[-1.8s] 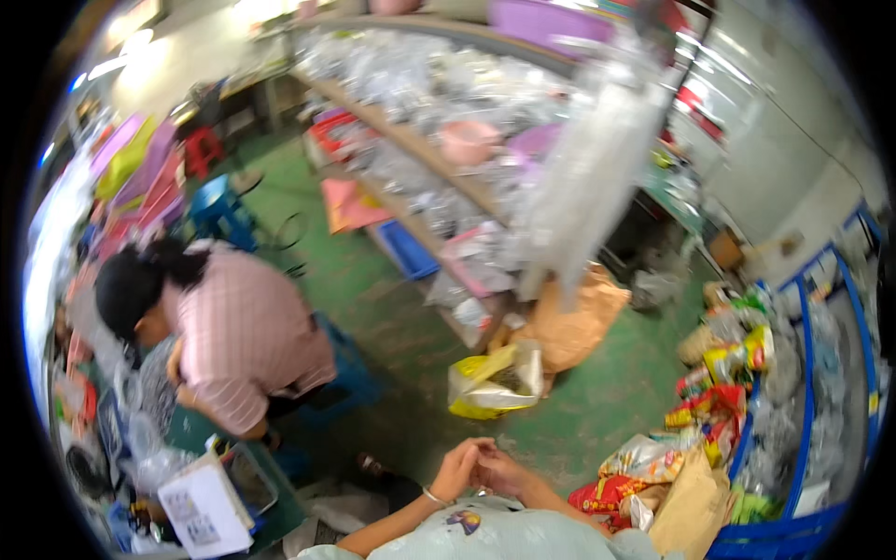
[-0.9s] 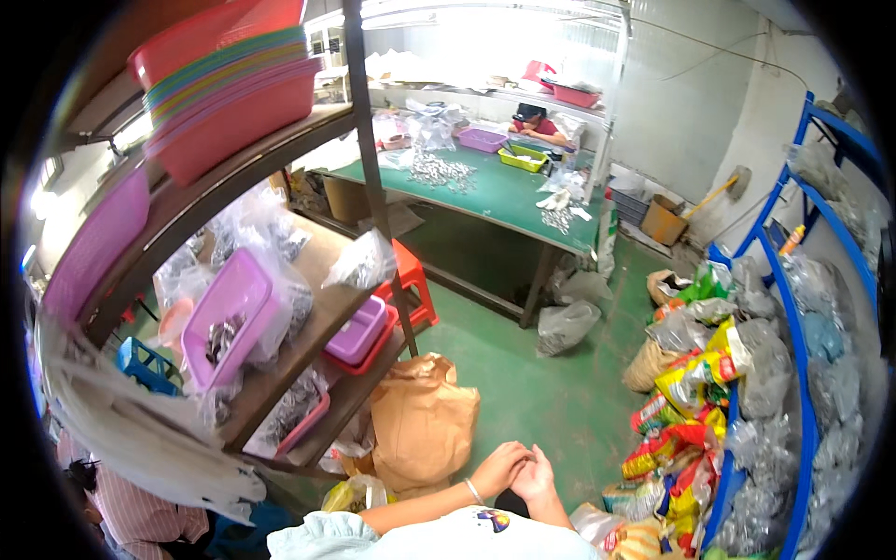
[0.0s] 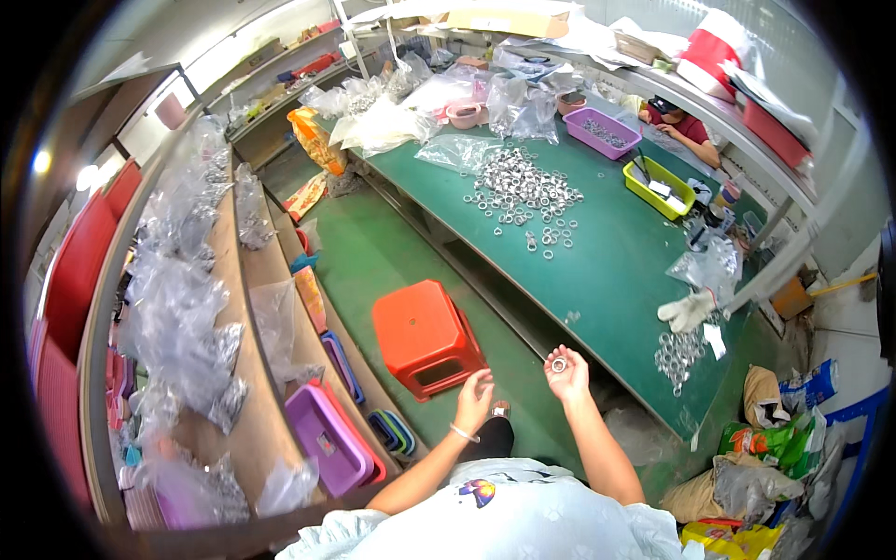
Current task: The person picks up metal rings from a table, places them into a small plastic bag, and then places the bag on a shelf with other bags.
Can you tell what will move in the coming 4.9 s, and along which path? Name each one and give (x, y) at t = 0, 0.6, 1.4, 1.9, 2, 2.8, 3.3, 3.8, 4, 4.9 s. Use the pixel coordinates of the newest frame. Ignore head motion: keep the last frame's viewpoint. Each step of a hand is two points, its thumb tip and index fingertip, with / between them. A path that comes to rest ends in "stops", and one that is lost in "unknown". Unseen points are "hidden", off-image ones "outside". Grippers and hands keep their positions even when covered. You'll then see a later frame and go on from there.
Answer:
handful of metal rings: hidden hidden (549, 225) (552, 226) (552, 229) (546, 217) (535, 202) (520, 207) (499, 224) (498, 222)
left hand: (490, 387)/(487, 370) (516, 253)/(492, 231) (552, 231)/(537, 215) (553, 229)/(544, 216) (555, 229)/(546, 216) (555, 218)/(545, 209) (534, 200)/(541, 203) (509, 206)/(522, 203) (493, 221)/(506, 220) (489, 218)/(502, 218)
right hand: (567, 348)/(562, 347) (576, 218)/(577, 218) (555, 221)/(559, 216) (556, 228)/(564, 221) (557, 230)/(563, 228) (552, 213)/(563, 212) (532, 199)/(538, 196) (519, 185)/(517, 178) (501, 201)/(504, 194) (512, 177)/(517, 170)

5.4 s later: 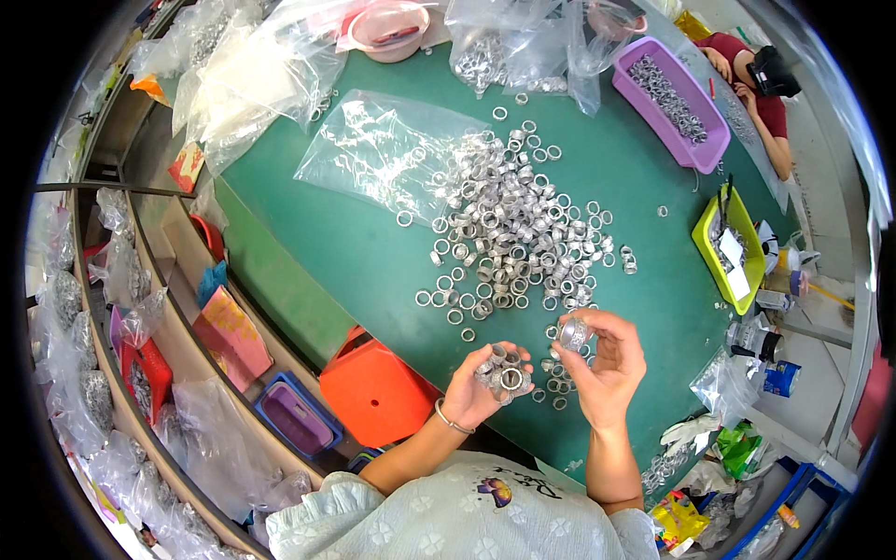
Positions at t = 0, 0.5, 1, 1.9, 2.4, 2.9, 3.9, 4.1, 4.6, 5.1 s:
handful of metal rings: (503, 372) (531, 388) (541, 395) (506, 334) (480, 321) (474, 314) (472, 311) (472, 310) (472, 303) (471, 297)
wide silver metal ring: (574, 335) (612, 378) (575, 395) hidden hidden hidden hidden hidden hidden hidden
few metal rings: hidden hidden hidden hidden hidden hidden (529, 167) (538, 180) (519, 186) (536, 172)
left hand: (483, 345)/(511, 348) (508, 351)/(539, 357) (527, 360)/(554, 369) (492, 305)/(512, 310) (467, 296)/(489, 303) (463, 289)/(485, 298) unknown
right hand: (555, 345)/(583, 319) (600, 387)/(626, 367) (570, 408)/(577, 386) (598, 238)/(598, 243) (541, 238)/(548, 213) (521, 211)/(529, 199) (529, 178)/(539, 166) (521, 181)/(531, 171) (510, 186)/(515, 173) (554, 174)/(536, 145)

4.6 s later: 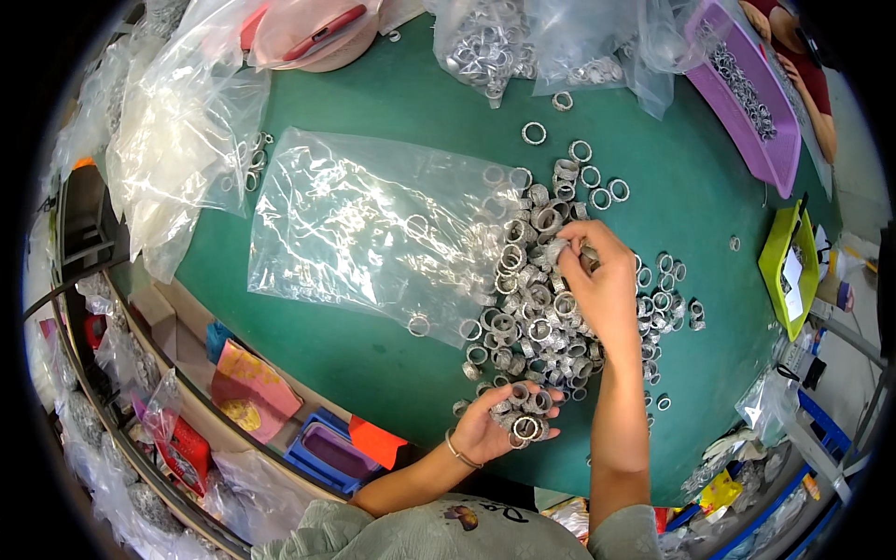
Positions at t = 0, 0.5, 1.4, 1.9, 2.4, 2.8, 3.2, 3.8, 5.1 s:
handful of metal rings: (522, 414) (521, 410) (529, 412) (536, 415) (557, 408) (558, 408) (556, 407) (560, 406) hidden
few metal rings: (574, 253) (606, 249) (655, 246) (796, 152) (798, 146) (794, 143) (790, 142) hidden hidden
left hand: (505, 384)/(535, 390) (502, 380)/(532, 385) (511, 382)/(539, 386) (513, 388)/(542, 388) (531, 383)/(557, 382) stops
right hand: (562, 254)/(567, 233) (633, 253)/(604, 199) (681, 232)/(662, 208) (804, 156)/(792, 136) (812, 163)/(796, 136) (811, 162)/(797, 136) (807, 159)/(799, 136) (800, 161)/(784, 138) (562, 194)/(559, 175)

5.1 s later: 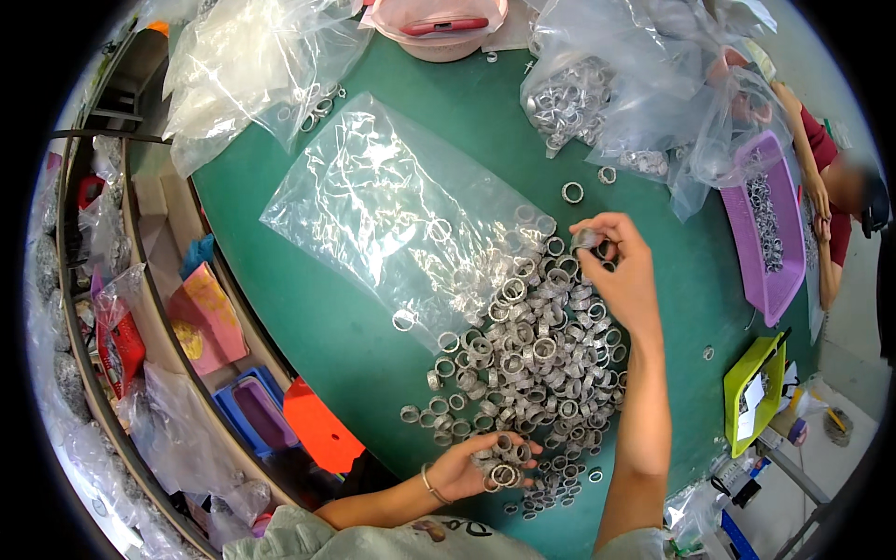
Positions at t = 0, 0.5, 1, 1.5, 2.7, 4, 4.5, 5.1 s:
clear plastic bag: (403, 217) (403, 217) (403, 217) (403, 217) (368, 200) (369, 208) (377, 223) (377, 223)
handful of metal rings: hidden (496, 464) (498, 466) (495, 459) (458, 390) (380, 160) (373, 146) (373, 146)
few metal rings: (591, 242) (583, 260) (643, 313) (652, 323) hidden hidden hidden hidden
right hand: (579, 253)/(582, 235) (571, 268)/(575, 263) (619, 323)/(641, 298) (671, 318)/(650, 306) (463, 246)/(486, 208) (461, 313)/(470, 306) (504, 348)/(554, 313) (508, 366)/(533, 334)

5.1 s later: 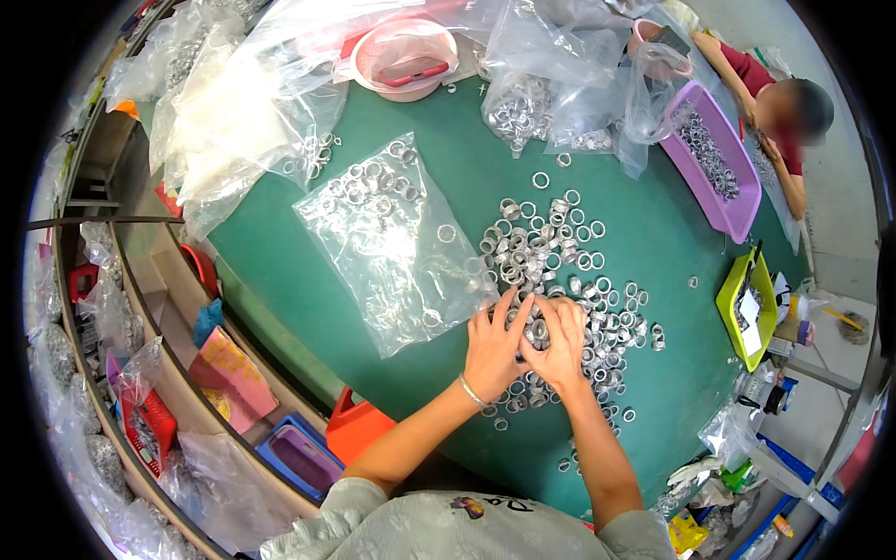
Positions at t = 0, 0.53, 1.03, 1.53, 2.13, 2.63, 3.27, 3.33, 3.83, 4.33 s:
handful of metal rings: (532, 328) (527, 334) (542, 334) (506, 344) (418, 224) (407, 217) hidden hidden hidden hidden
handful of metal rings: hidden hidden hidden hidden hidden hidden (522, 293) (521, 298) (546, 320) (538, 313)
left hand: (526, 357)/(531, 297) (514, 359)/(531, 306) (527, 348)/(537, 313) (495, 356)/(493, 328) (422, 272)/(387, 227) (483, 361)/(457, 325) (531, 311)/(511, 266) (532, 309)/(515, 266) (547, 331)/(563, 295) (539, 329)/(554, 297)
right hand: (524, 333)/(538, 300) (516, 342)/(535, 300) (541, 336)/(547, 314) (516, 334)/(511, 320) (440, 246)/(433, 226) (505, 261)/(518, 216) (514, 283)/(523, 275) (517, 284)/(525, 279) (566, 335)/(566, 318) (722, 220)/(737, 206)

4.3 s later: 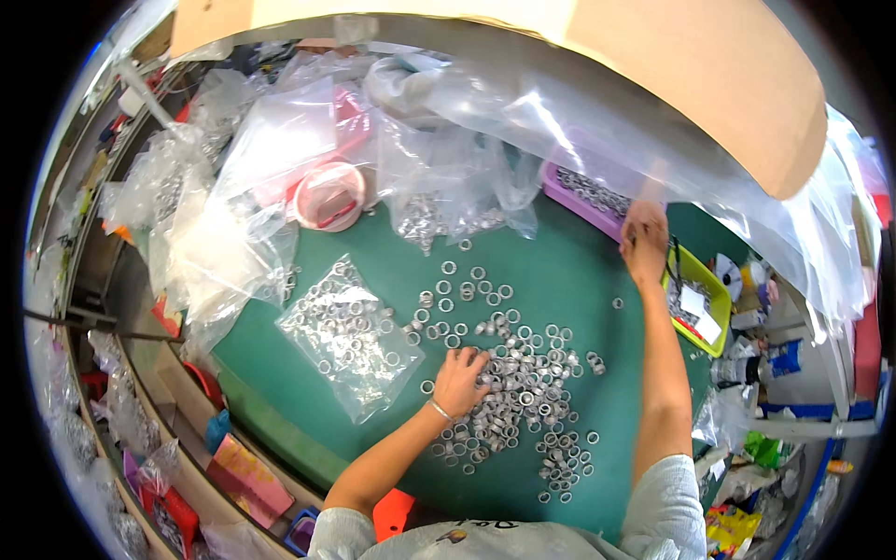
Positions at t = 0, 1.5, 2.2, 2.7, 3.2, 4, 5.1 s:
clear plastic bag: (349, 337) (333, 327) (314, 336) (342, 369) (342, 357) (330, 356) (330, 356)
handful of metal rings: (479, 372) (343, 338) hidden hidden hidden hidden hidden
left hand: (485, 385)/(488, 356) (349, 339)/(322, 331) (267, 327)/(273, 323) (306, 362)/(318, 369) (276, 339)/(288, 337) (473, 447)/(455, 403) (503, 436)/(477, 411)
right hand: (631, 238)/(640, 220) (384, 341)/(381, 317) (356, 280)/(369, 294) (372, 326)/(370, 329) (381, 313)/(380, 328) (554, 420)/(576, 400) (497, 415)/(501, 409)

